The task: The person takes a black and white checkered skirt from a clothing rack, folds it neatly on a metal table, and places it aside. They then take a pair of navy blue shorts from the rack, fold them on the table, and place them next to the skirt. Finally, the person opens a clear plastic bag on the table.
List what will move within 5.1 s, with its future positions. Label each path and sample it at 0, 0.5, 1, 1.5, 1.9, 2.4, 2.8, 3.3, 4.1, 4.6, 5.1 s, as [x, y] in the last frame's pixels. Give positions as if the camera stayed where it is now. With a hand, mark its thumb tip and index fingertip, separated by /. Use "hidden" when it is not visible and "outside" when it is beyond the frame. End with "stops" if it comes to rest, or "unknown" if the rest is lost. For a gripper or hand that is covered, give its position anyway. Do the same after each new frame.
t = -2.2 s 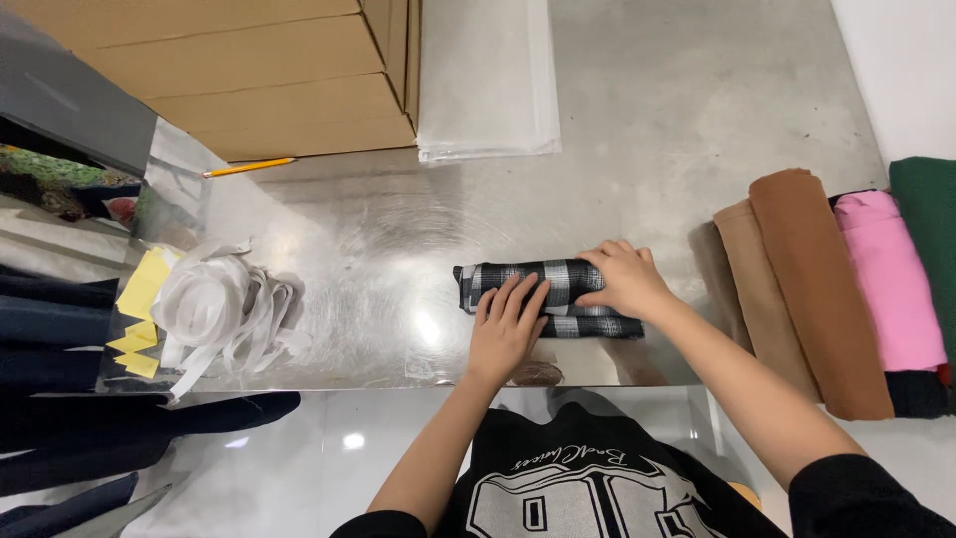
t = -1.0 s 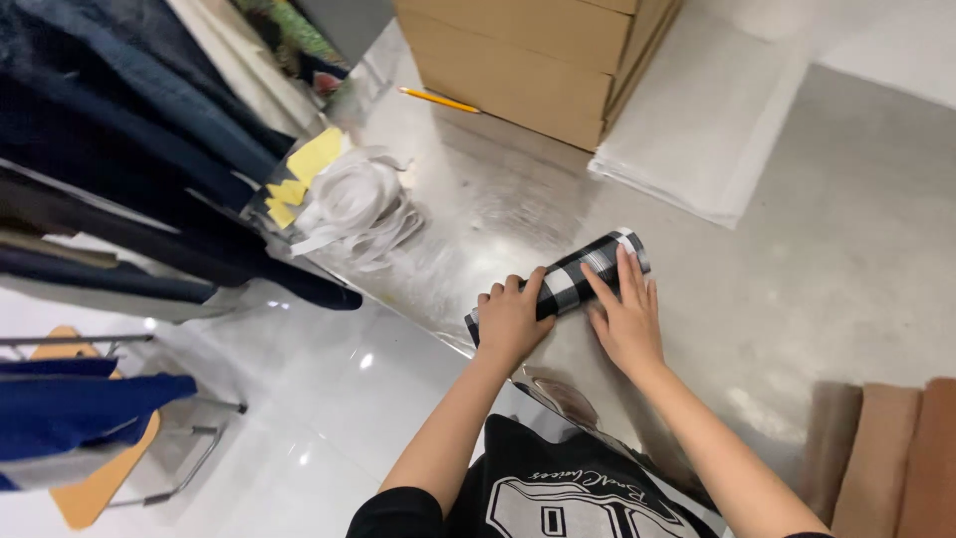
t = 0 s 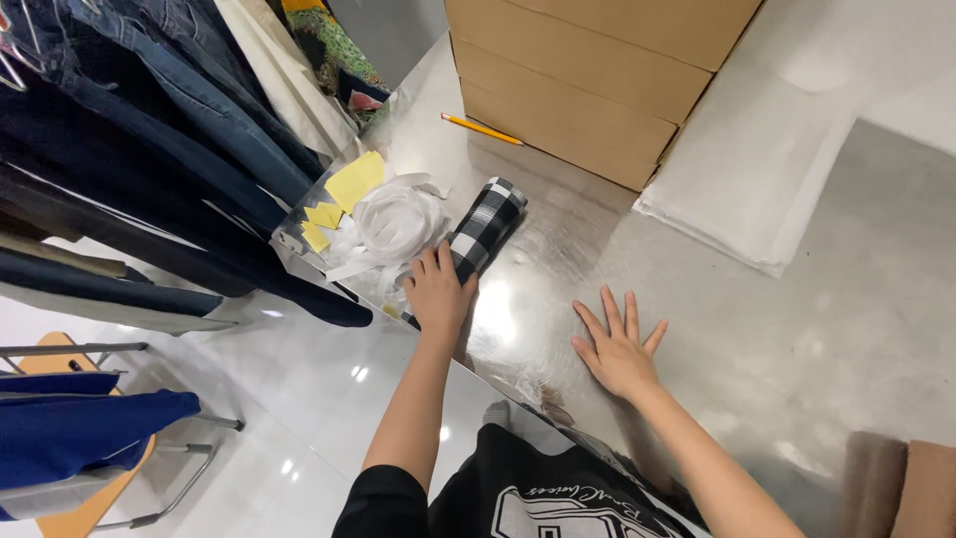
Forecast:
black and white checkered skirt: [469, 248] [467, 252] [471, 226] stops
navy track pants with white stripes: [149, 217] [149, 217] [149, 217] [149, 217] [149, 217] [133, 155] [135, 165] [90, 143] [212, 249] [215, 288] [275, 300]
left hand: [472, 277]/[443, 244] [468, 311]/[474, 272] [409, 343]/[370, 315] [108, 266]/[56, 238] outside outside outside outside [6, 143]/[20, 146] outside [104, 320]/[95, 314]
right hand: [574, 338]/[576, 305] [577, 346]/[580, 313] [508, 305]/[504, 277] [211, 223]/[198, 201] outside outside outside outside outside [55, 234]/[31, 208] [114, 258]/[99, 249]

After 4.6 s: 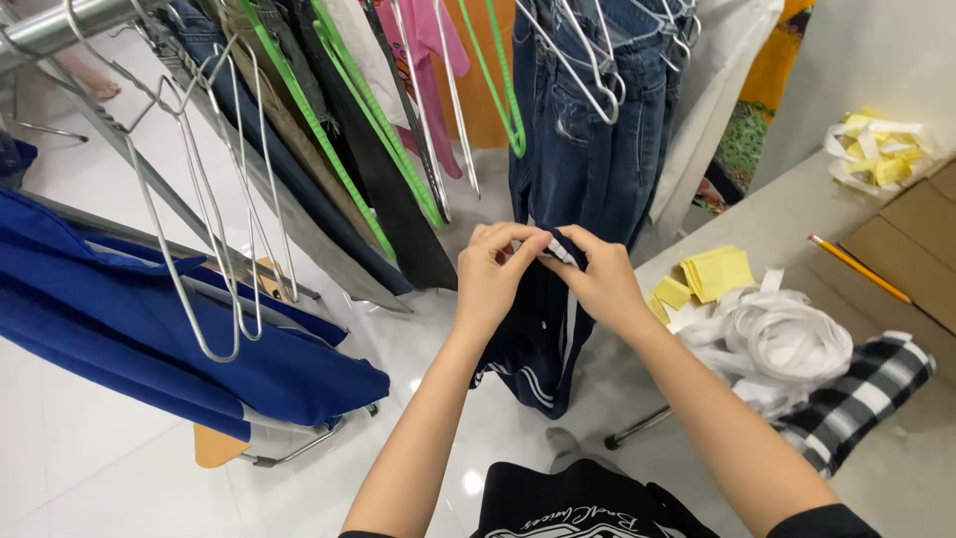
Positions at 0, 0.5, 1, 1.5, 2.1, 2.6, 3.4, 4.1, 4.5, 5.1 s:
navy track pants with white stripes: [538, 329] [601, 365] outside outside outside outside outside outside outside outside
left hand: [547, 233]/[545, 231] [582, 372]/[568, 361] outside outside outside outside outside outside outside outside
right hand: [541, 262]/[542, 235] [680, 340]/[679, 328] outside outside outside unknown

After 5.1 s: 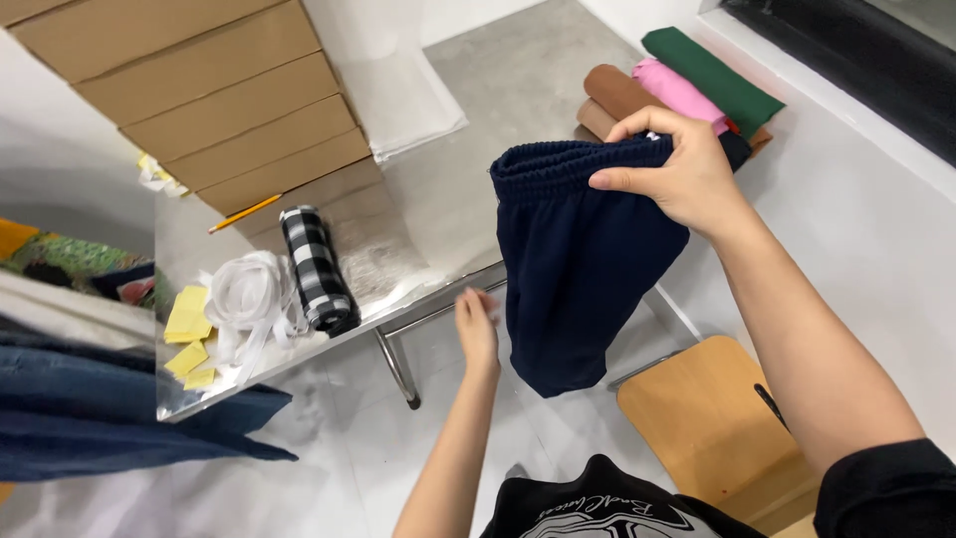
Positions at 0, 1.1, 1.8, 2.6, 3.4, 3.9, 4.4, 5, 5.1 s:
navy track pants with white stripes: [580, 254] [616, 275] [559, 183] [519, 107] [511, 127] [514, 128] [511, 128] [515, 142] [515, 139]
left hand: [467, 291]/[487, 297] [487, 294]/[488, 297] [437, 237]/[435, 242] [439, 161]/[436, 161] [459, 146]/[453, 149] [479, 147]/[463, 130] [510, 154]/[477, 142] stops
right hand: [586, 181]/[607, 137] [691, 191]/[694, 160] [595, 28]/[606, 5] outside [486, 59]/[496, 60] [477, 88]/[484, 73] [485, 72]/[475, 59] [495, 98]/[489, 78] [493, 93]/[493, 78]

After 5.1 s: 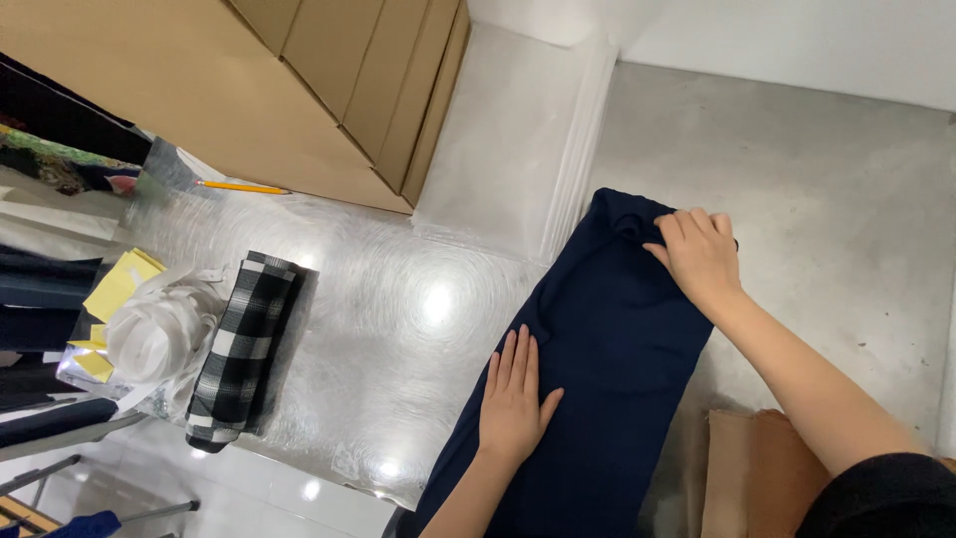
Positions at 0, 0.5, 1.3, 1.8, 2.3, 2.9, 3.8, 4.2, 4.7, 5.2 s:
navy track pants with white stripes: [593, 366] [591, 367] [590, 393] [576, 414] [573, 417] [567, 435] [565, 442] [562, 445] stops
left hand: [563, 387]/[533, 338] [563, 387]/[533, 337] [556, 393]/[561, 350] [563, 419]/[565, 368] [558, 426]/[554, 368] [538, 303]/[548, 337] [540, 349]/[531, 322] [528, 354]/[523, 334] [507, 409]/[505, 363] [472, 403]/[492, 392]
right hand: [646, 242]/[662, 226] [638, 219]/[655, 207] [642, 271]/[630, 251] [629, 303]/[630, 274] [618, 320]/[631, 292] [635, 383]/[604, 345] [645, 421]/[634, 371] [640, 412]/[656, 347] [576, 387]/[584, 331] [579, 381]/[594, 335]

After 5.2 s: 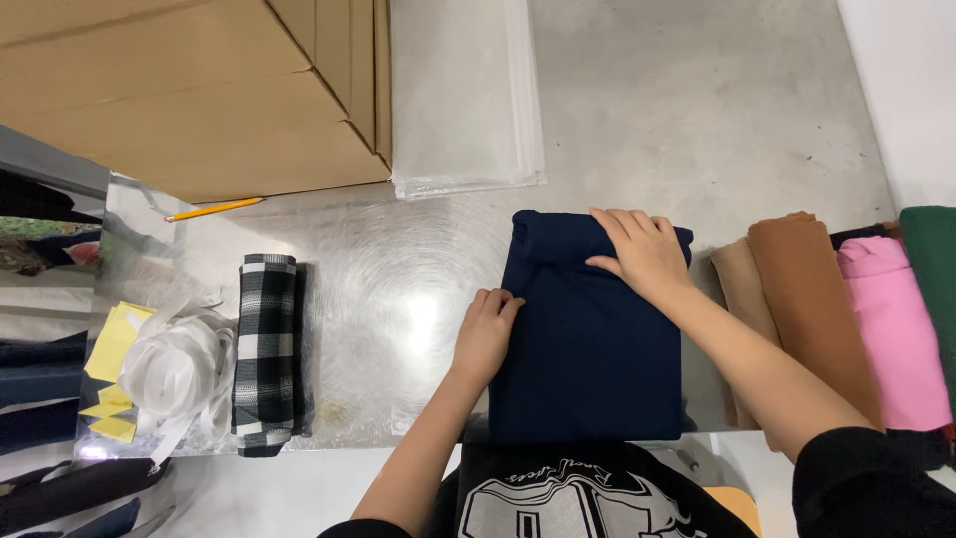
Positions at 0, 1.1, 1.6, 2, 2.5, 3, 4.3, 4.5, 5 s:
navy track pants with white stripes: [592, 323] [588, 347] [587, 359] [589, 359] [588, 334] [585, 333] [591, 330] [594, 331] [591, 338]
left hand: [504, 317]/[519, 301] [540, 303]/[531, 292] [534, 329]/[503, 322] [527, 316]/[501, 298] [505, 276]/[515, 246] [502, 307]/[513, 279] [515, 247]/[524, 227] [525, 268]/[534, 246] [526, 292]/[525, 272]
right hand: [591, 260]/[591, 212] [645, 310]/[626, 273] [644, 327]/[643, 304] [642, 348]/[636, 284] [624, 282]/[614, 232] [613, 304]/[612, 254] [649, 265]/[626, 229] [662, 287]/[628, 237] [636, 300]/[620, 243]

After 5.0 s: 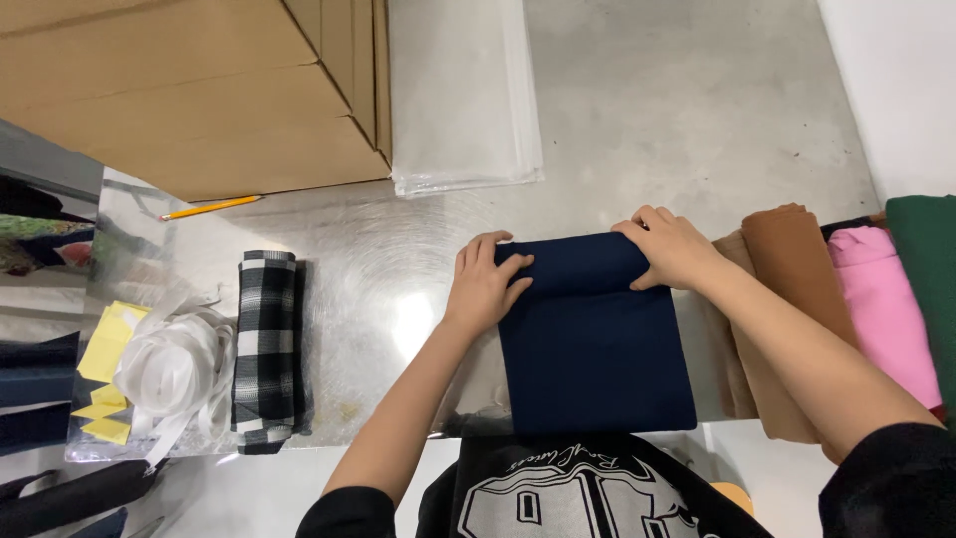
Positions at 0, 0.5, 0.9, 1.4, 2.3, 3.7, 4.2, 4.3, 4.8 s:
navy track pants with white stripes: [592, 326] [583, 324] [569, 318] [579, 322] [574, 301] [576, 337] [573, 334] [574, 324] [571, 318]
left hand: [527, 281]/[525, 262] [514, 277]/[508, 237] [506, 223]/[509, 213] [536, 320]/[508, 262] [501, 302]/[491, 305] [517, 290]/[488, 278] [507, 284]/[487, 243] [502, 261]/[483, 220] [530, 296]/[521, 282]
right hand: [634, 288]/[618, 233] [630, 290]/[615, 234] [629, 269]/[606, 220] [593, 297]/[583, 227] [604, 250]/[591, 198] [595, 299]/[605, 273] [617, 305]/[603, 239] [618, 285]/[605, 221] [594, 283]/[607, 231]

